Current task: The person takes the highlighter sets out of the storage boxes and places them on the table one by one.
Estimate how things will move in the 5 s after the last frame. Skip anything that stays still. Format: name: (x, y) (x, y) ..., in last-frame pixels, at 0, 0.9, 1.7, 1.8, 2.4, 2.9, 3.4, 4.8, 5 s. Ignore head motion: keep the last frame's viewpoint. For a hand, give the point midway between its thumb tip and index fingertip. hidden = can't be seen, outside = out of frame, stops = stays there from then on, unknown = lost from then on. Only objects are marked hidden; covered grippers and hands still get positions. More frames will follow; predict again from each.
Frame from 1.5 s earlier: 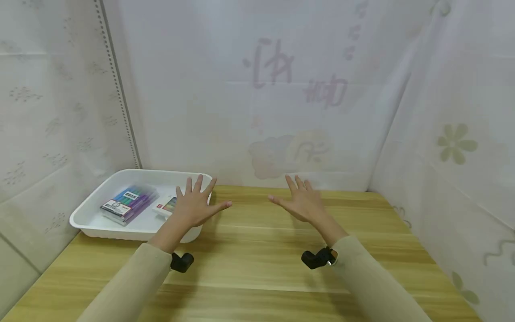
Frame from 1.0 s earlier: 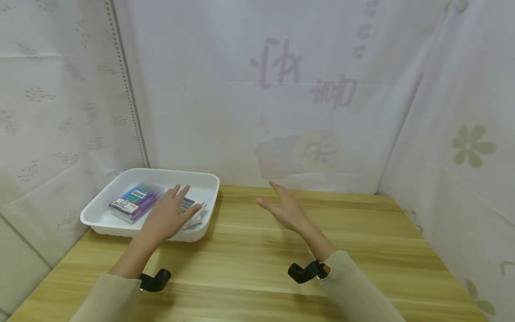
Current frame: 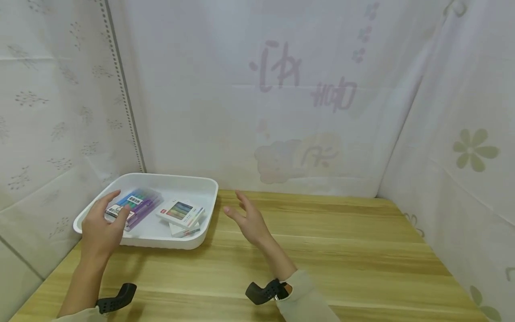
white plastic tray: (149, 210) (155, 210) (151, 210) (151, 211) (153, 212) (161, 213) (171, 214) (194, 215) (198, 215)
white box of rainbow highlighters: (180, 212) (180, 212) (182, 211) (182, 211) (186, 214) (195, 214) (203, 216) (224, 217) (229, 217)
white box with pale blue panel: (183, 228) (183, 228) (184, 227) (184, 227) (187, 229) (196, 231) (205, 231) (227, 233) (231, 233)
clear case of blue and purple highlighters: (136, 207) (136, 207) (133, 207) (134, 207) (137, 209) (144, 211) (153, 212) (173, 213) (178, 213)
left hand: (129, 198) (101, 211) (87, 221) (86, 221) (88, 223) (95, 224) (106, 221) (132, 222) (137, 222)
right hand: (239, 199) (216, 206) (217, 214) (217, 214) (220, 216) (230, 216) (239, 216) (263, 217) (267, 218)

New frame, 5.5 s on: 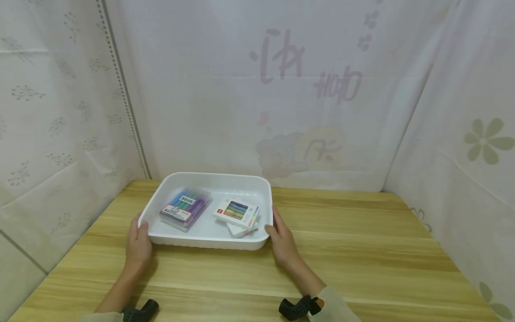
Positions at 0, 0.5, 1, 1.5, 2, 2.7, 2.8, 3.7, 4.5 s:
white plastic tray: (208, 210) (215, 211) (221, 211) (222, 211) (222, 211) (233, 212) (233, 212) (247, 211) (250, 210)
white box of rainbow highlighters: (237, 212) (243, 213) (249, 213) (249, 213) (248, 213) (257, 214) (257, 214) (271, 213) (274, 212)
white box with pale blue panel: (241, 230) (247, 230) (253, 231) (253, 230) (252, 231) (262, 232) (262, 232) (275, 231) (278, 230)
clear case of blue and purple highlighters: (186, 208) (191, 208) (198, 208) (197, 207) (197, 208) (206, 209) (206, 209) (218, 209) (223, 208)
left hand: (149, 216) (157, 214) (165, 213) (164, 213) (166, 213) (177, 214) (178, 213) unknown
right hand: (279, 214) (285, 215) (292, 216) (292, 216) (293, 216) (303, 217) (303, 217) (315, 216) (320, 215)

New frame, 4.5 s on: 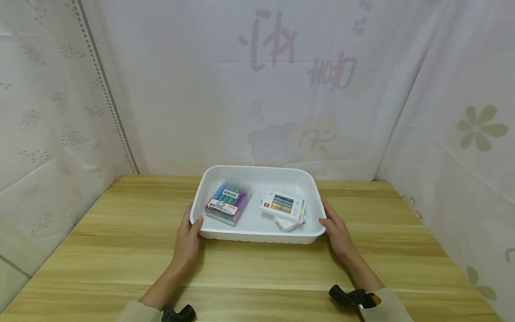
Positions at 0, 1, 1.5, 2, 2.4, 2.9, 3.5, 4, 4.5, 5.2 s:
white box with pale blue panel: (287, 224) (293, 221) (275, 221) stops
left hand: (206, 209) (202, 198) stops
right hand: (330, 207) (330, 207) (331, 208) (330, 206) (329, 200) (321, 200) (302, 196) (295, 201) stops

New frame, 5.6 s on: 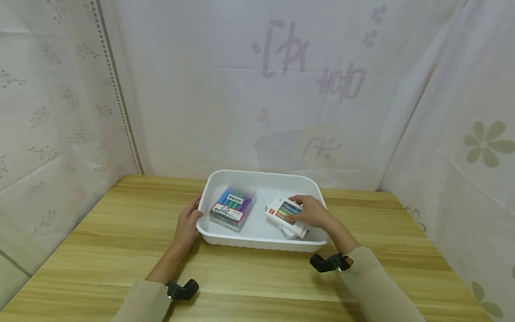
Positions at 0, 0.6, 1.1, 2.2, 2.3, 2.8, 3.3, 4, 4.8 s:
white box of rainbow highlighters: (287, 215) (289, 215) (289, 211) (304, 203) (308, 202) (322, 197) (333, 190) (341, 192) (336, 203)
right hand: (297, 209) (298, 208) (300, 203) (316, 192) (319, 191) (334, 186) (347, 180) (358, 185) (353, 196)

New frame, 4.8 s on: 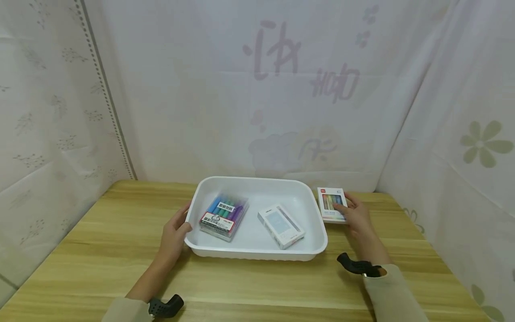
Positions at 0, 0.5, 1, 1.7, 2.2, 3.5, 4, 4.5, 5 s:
right hand: (349, 197) (346, 203) (345, 203) (344, 205) (343, 206) (343, 207) (344, 204) (337, 197) (322, 198)

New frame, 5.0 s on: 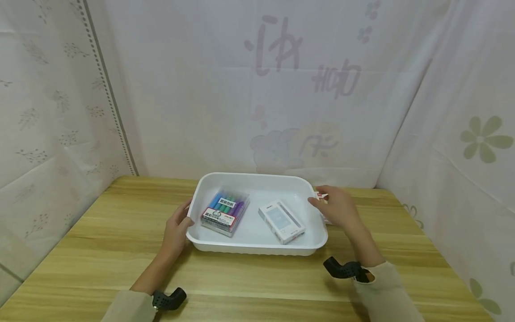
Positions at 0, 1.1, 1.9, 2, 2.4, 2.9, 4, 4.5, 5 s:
right hand: (323, 195) (296, 211) (293, 219) (292, 220) (292, 221) (292, 220) (289, 220) (288, 214) (289, 205)

